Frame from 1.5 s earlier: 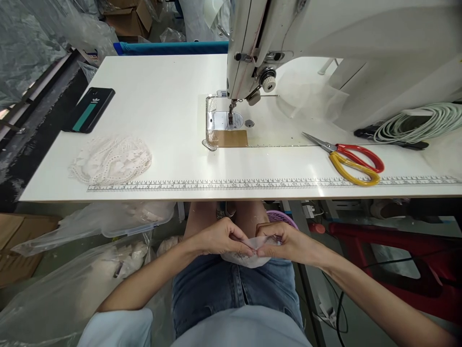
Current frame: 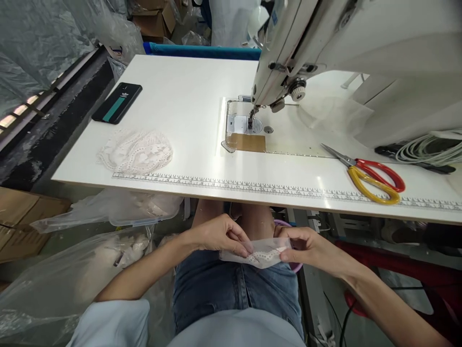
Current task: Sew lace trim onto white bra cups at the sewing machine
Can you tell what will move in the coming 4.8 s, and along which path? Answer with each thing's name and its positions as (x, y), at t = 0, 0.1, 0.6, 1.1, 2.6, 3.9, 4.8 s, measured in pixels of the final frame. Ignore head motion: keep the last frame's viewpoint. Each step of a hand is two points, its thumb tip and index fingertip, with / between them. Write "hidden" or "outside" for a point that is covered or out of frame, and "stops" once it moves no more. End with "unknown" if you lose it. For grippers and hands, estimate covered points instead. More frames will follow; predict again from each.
white lace bra cup: (260, 254) (257, 253) (230, 190) (185, 81) stops
white lace bra cup: hidden hidden hidden hidden (123, 140) (298, 159) (297, 160)
left hand: (251, 260)/(255, 253) (247, 255)/(252, 248) (176, 190)/(187, 178) (144, 146)/(150, 140) (99, 112)/(114, 129) (246, 158)/(283, 154) (287, 162)/(309, 160)
right hand: (279, 257)/(284, 257) (281, 255)/(285, 255) (220, 147)/(227, 152) (194, 84)/(201, 78) (123, 108)/(119, 114) (347, 168)/(330, 158) (354, 116)/(343, 122)

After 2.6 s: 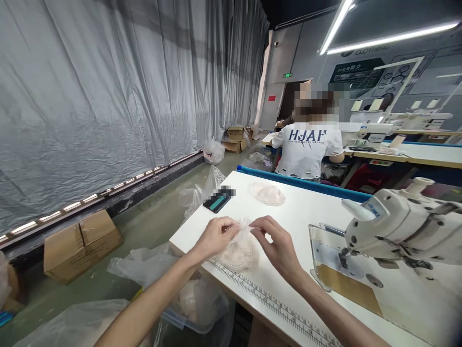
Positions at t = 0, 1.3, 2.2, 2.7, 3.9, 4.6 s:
white lace bra cup: hidden (302, 281) (314, 289) stops
white lace bra cup: (242, 243) outside outside stops
left hand: (242, 225)/(240, 234) (358, 318)/outside outside (455, 305)/outside unknown
right hand: (258, 229)/(253, 231) outside outside outside unknown

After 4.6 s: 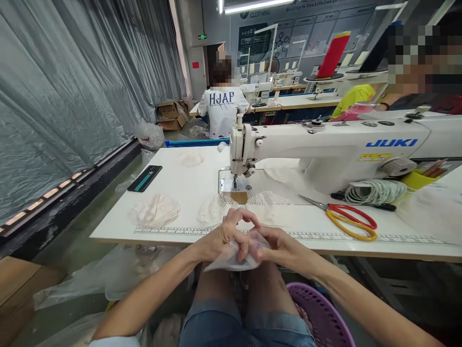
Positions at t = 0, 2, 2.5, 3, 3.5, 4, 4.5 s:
sheer white mesh piece: (237, 254) (217, 211) stops
sheer white mesh piece: hidden hidden hidden (285, 175) (294, 188) (291, 188) (288, 188)
left hand: (255, 250)/(246, 260) (219, 235)/(224, 234) unknown

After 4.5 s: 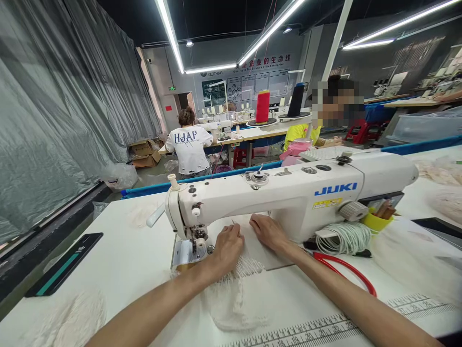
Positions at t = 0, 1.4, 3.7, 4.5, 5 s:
white lace bra cup: (170, 297) (170, 297) hidden (193, 326) (192, 322)
white lace bra cup: (237, 294) (237, 294) (225, 283) (259, 254) (259, 254)
sheer white mesh piece: (253, 241) outside hidden hidden hidden
right hand: (252, 221)/(253, 226) outside (232, 264)/(241, 264) (197, 288)/(204, 285) (200, 282)/(194, 280)

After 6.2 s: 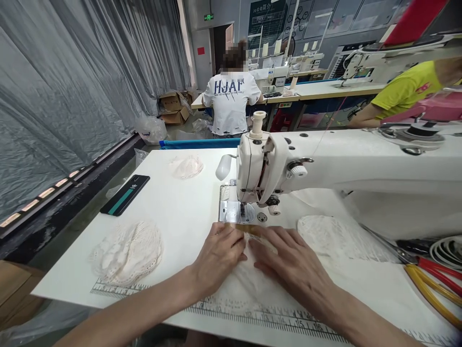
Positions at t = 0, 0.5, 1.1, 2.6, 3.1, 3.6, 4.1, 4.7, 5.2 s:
white lace bra cup: (244, 275) (245, 238) (250, 241) (249, 238) (249, 235) (242, 215) (237, 205) (240, 207) (237, 202)
left hand: (245, 249)/(248, 246) (243, 220)/(239, 224) (251, 243)/(245, 242) (251, 255)/(250, 256) (249, 251)/(254, 255) (251, 242)/(248, 233) (245, 224)/(245, 219) (239, 226)/(243, 231) (239, 224)/(242, 224)
right hand: (262, 251)/(255, 248) (261, 224)/(253, 224) (258, 268)/(254, 246) (266, 257)/(265, 269) (265, 261)/(269, 273) (254, 253)/(248, 229) (252, 238)/(246, 216) (260, 238)/(253, 228) (259, 231)/(254, 223)

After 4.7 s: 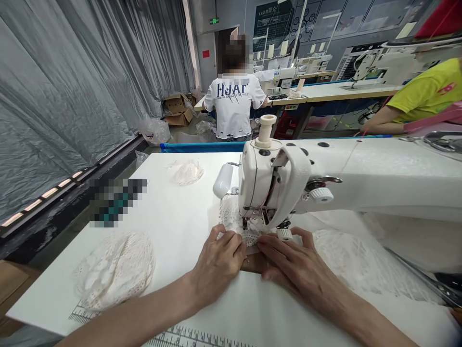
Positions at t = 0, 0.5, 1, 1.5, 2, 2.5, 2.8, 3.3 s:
white lace bra cup: (241, 223) (238, 217) (225, 219) (215, 274) outside outside outside outside
left hand: (240, 245)/(245, 251) (240, 242)/(243, 243) (246, 278)/(237, 250) (224, 237)/(219, 229) outside unknown
right hand: (265, 265)/(256, 250) (264, 256)/(258, 242) (264, 249)/(263, 239) (237, 249)/(239, 252) outside unknown

